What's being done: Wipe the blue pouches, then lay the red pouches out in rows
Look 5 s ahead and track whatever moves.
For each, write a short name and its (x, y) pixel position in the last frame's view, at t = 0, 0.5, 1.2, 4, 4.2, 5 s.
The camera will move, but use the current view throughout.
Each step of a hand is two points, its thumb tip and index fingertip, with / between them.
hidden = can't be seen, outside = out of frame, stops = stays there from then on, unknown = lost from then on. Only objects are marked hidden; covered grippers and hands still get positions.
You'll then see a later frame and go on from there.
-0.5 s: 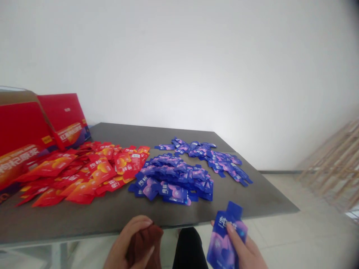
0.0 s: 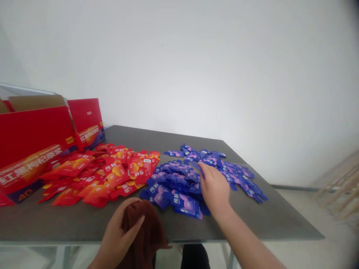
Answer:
brown cloth: (144, 233) (143, 234) (143, 231) (188, 268) (180, 260) (151, 231)
blue pouch: (196, 169) (177, 178) stops
blue pouch: (259, 194) (259, 194) (249, 187) hidden (243, 216) (205, 191)
left hand: (141, 213)/(137, 201) (140, 219)/(137, 206) (141, 215)/(135, 203) outside unknown
right hand: (197, 174)/(194, 166) (176, 196)/(181, 181) (245, 189)/(246, 185) unknown

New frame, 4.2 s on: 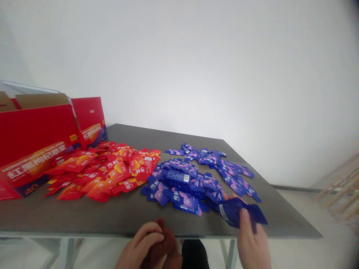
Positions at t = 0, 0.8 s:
brown cloth: (180, 255) (152, 226)
blue pouch: (241, 214) (202, 187)
right hand: (240, 208)/(231, 200) (192, 201)/(192, 181)

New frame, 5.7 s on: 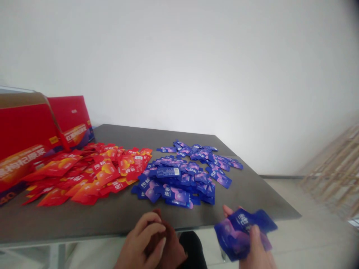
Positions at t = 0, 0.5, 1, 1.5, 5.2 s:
brown cloth: (167, 245) (154, 231) (152, 231) (153, 231) hidden
blue pouch: hidden (185, 181) (181, 189) (181, 185) (182, 183)
blue pouch: (222, 179) (222, 179) (222, 179) (222, 179) (198, 225)
left hand: (158, 238)/(164, 232) (147, 207)/(149, 201) (147, 208)/(150, 202) (146, 207)/(149, 202) (196, 221)/(203, 218)

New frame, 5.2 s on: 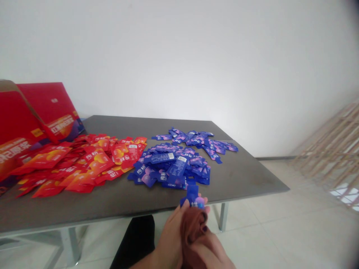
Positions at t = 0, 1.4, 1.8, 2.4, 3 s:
blue pouch: (193, 203) (143, 169) (146, 169) (144, 166) (144, 166)
left hand: (189, 200)/(197, 197) (155, 168)/(129, 163) (155, 170)/(137, 163) (202, 232)/(205, 195) (198, 229)/(206, 205)

